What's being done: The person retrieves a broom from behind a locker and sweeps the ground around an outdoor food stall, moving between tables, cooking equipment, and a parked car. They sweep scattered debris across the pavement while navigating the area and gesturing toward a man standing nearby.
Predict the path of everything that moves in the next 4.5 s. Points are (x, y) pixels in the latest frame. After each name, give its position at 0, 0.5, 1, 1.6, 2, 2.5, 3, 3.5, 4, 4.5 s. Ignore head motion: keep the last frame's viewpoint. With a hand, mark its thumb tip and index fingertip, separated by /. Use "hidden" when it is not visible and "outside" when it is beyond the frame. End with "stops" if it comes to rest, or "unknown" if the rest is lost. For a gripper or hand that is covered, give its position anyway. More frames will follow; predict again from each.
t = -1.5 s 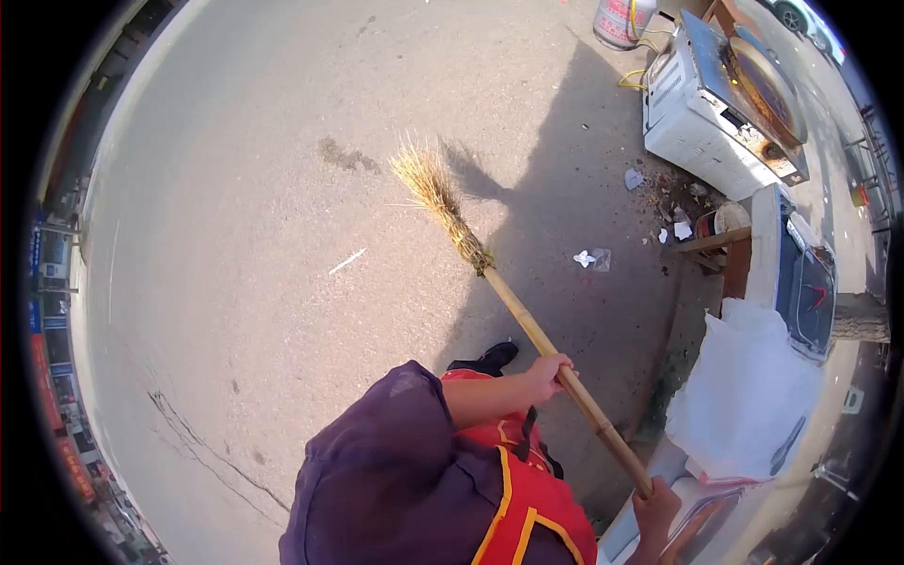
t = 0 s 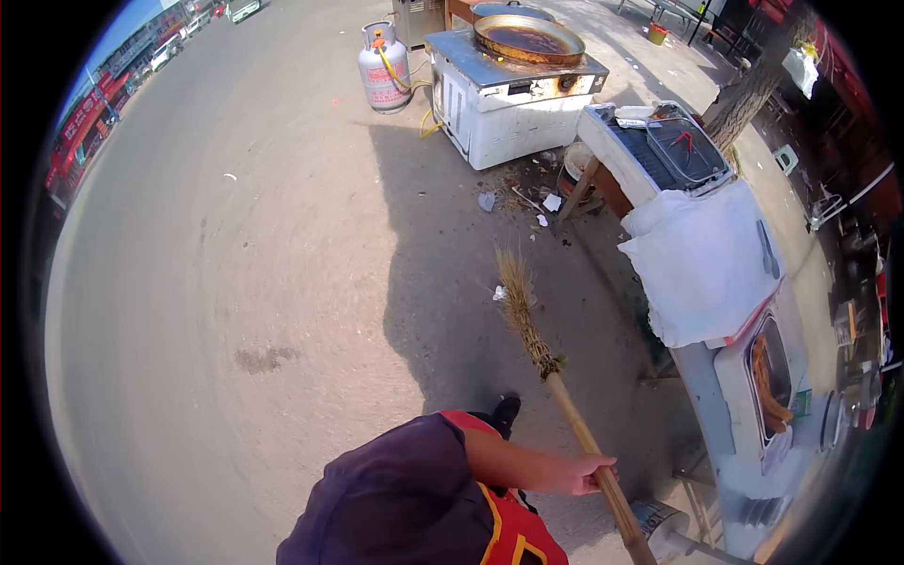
straw broom with bamboo handle: hidden (463, 278) (481, 234) (392, 135) (451, 160) (403, 159) (511, 166) (547, 165) (399, 145) (285, 146)

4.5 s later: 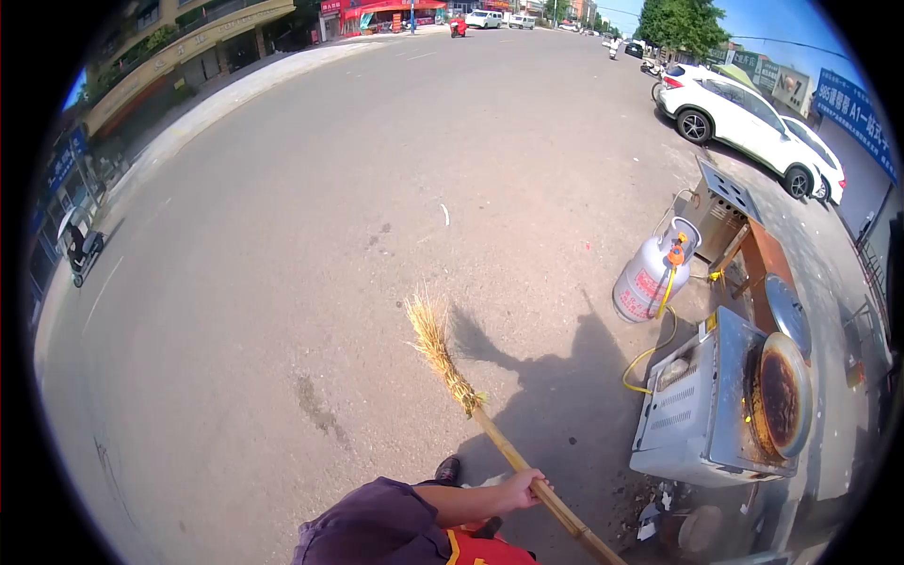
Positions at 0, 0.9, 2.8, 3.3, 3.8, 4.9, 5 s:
straw broom with bamboo handle: (492, 431) (557, 237) (532, 118) (541, 116) (552, 113) (608, 111) (610, 118)
left hand: (543, 475)/(543, 476) (574, 273)/(574, 275) (543, 144)/(544, 145) unknown
right hand: outside (642, 257)/(644, 251) (575, 105)/(580, 105) unknown

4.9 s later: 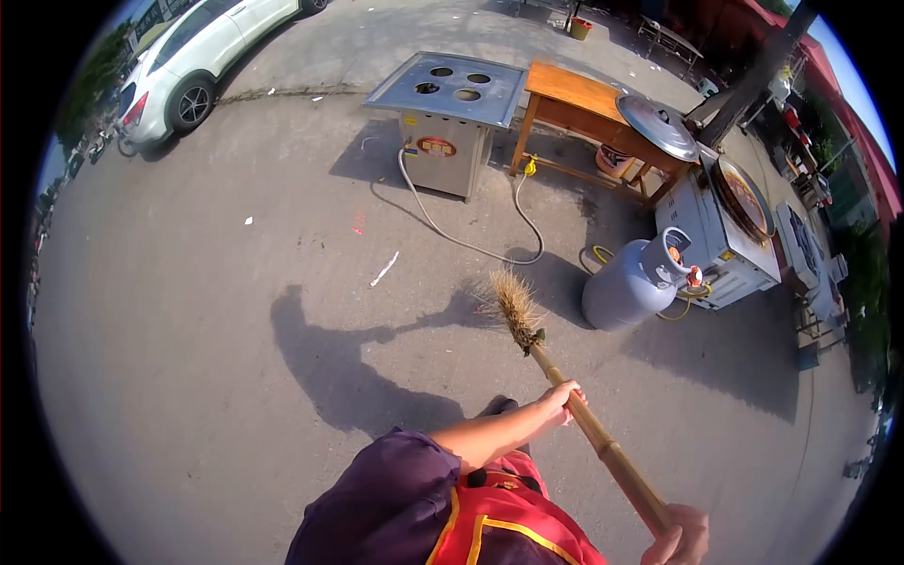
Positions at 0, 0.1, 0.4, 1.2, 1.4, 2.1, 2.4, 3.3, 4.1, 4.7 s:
straw broom with bamboo handle: (555, 377) (539, 365) (486, 290) (432, 176) (414, 161) (404, 208) (413, 211) (359, 78) (304, 92) (247, 98)
left hand: (576, 384)/(574, 388) (561, 374)/(560, 378) (496, 304)/(495, 308) (461, 204)/(458, 207) (433, 194)/(431, 197) (409, 234)/(411, 235) (421, 235)/(421, 236) (385, 94)/(386, 96) (330, 118)/(331, 119) (264, 119)/(263, 120)
right hand: (676, 527)/(677, 512) (675, 492)/(673, 477) (669, 352)/(654, 353) (593, 199)/(583, 205) (573, 184)/(567, 191) (533, 142)/(533, 149) (493, 107)/(498, 113) (437, 19)/(439, 27) (344, 14)/(349, 17) (295, 33)/(298, 37)

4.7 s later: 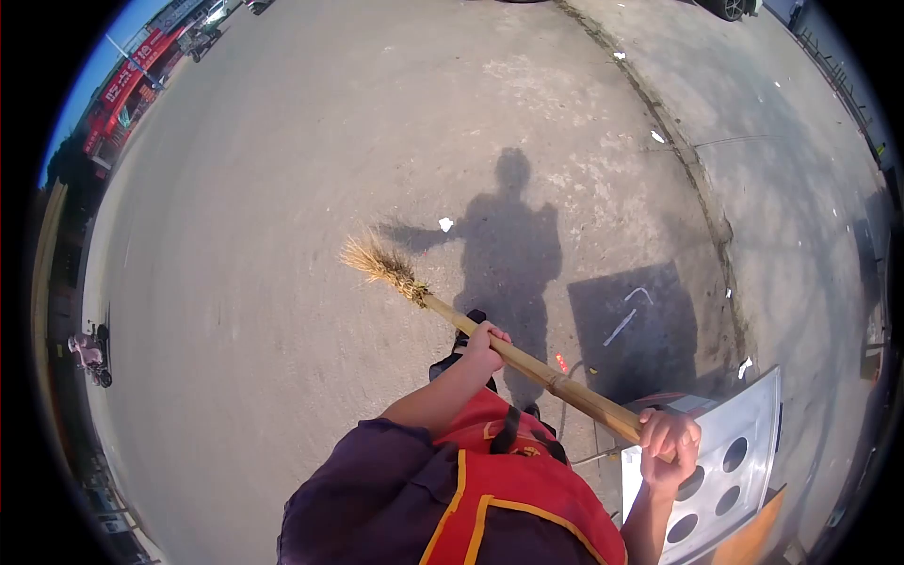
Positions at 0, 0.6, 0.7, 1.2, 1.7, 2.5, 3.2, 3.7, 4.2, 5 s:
straw broom with bamboo handle: (469, 328) (571, 185) (563, 169) (511, 125) (512, 22) (559, 22) (649, 29) (692, 44) (611, 107) (700, 191)
left hand: (497, 327)/(491, 331) (607, 243)/(601, 246) (605, 222)/(600, 225) (535, 173)/(534, 177) (550, 61)/(548, 62) (572, 65)/(572, 65) (649, 63)/(647, 65) (686, 61)/(679, 61) (562, 125)/(560, 123) (666, 186)/(661, 185)
right hand: (692, 429)/(675, 446) (677, 373)/(644, 386) (738, 357)/(707, 379) (650, 93)/(643, 118) outside outside/(643, 3) (706, 28)/(698, 27) outside outside (577, 41)/(580, 37)

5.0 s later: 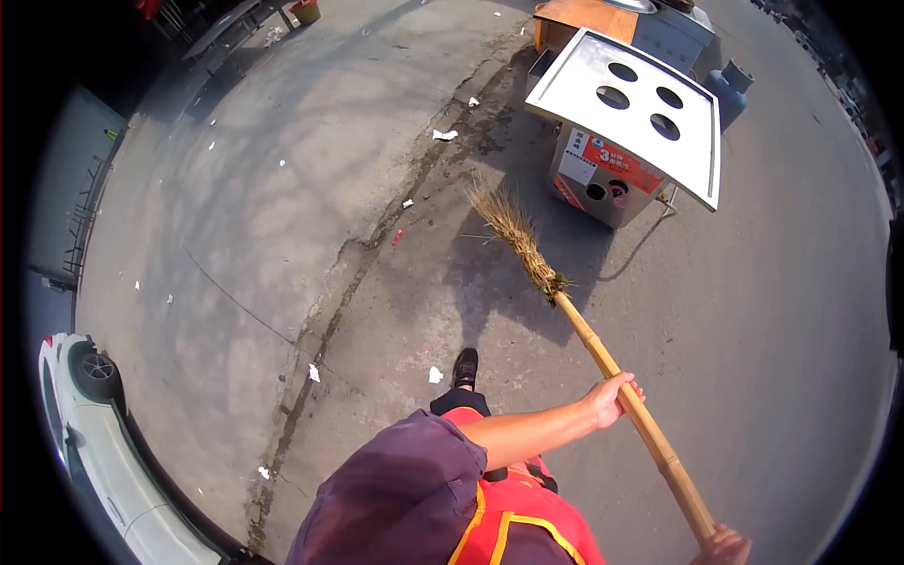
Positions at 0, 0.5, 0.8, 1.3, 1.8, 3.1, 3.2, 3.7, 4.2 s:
straw broom with bamboo handle: (590, 342) (399, 231) (473, 178) (418, 95) (471, 75) (413, 51) (385, 48) (306, 133) (342, 263)
left hand: (624, 378)/(623, 382) (454, 255)/(454, 259) (509, 197)/(510, 202) (449, 116)/(448, 120) (497, 82)/(497, 84) (435, 55)/(434, 56) (415, 56)/(415, 58) (342, 121)/(344, 122) (375, 261)/(375, 261)
right hand: (750, 530)/(729, 544) (590, 323)/(583, 337) (613, 307)/(607, 306) (530, 133)/(530, 119) (563, 76)/(575, 76) (475, 52)/(488, 45) (448, 33)/(456, 27) (400, 29)/(398, 26) (302, 134)/(296, 136)

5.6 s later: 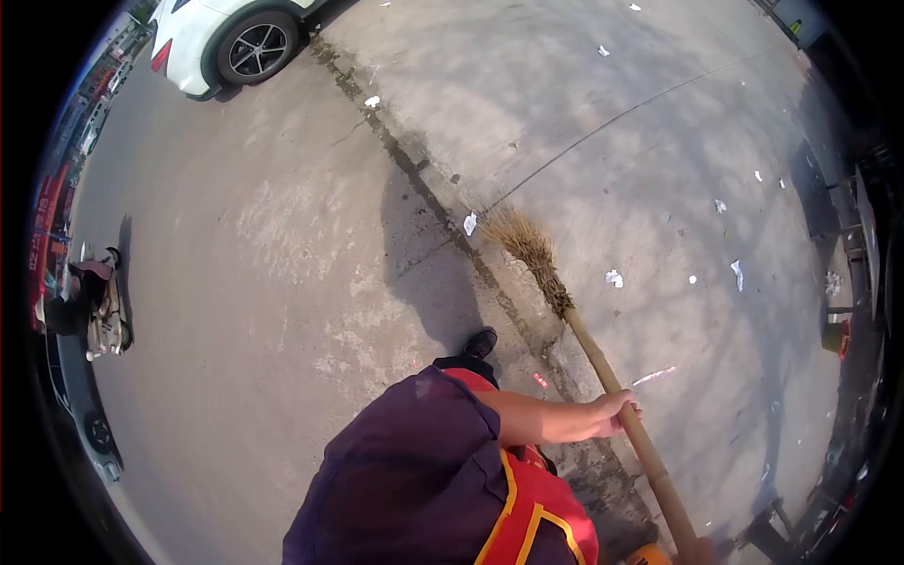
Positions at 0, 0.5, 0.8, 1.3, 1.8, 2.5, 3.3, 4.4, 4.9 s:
straw broom with bamboo handle: (595, 356) (533, 322) (624, 339) (547, 359) (568, 316) (592, 259) (425, 174) (369, 49) (362, 39)
left hand: (629, 396)/(627, 400) (585, 367)/(586, 371) (650, 399)/(647, 403) (599, 396)/(598, 402) unknown
right hand: (680, 554)/(698, 538) (676, 507)/(692, 492) outside (688, 549)/(704, 534) unknown

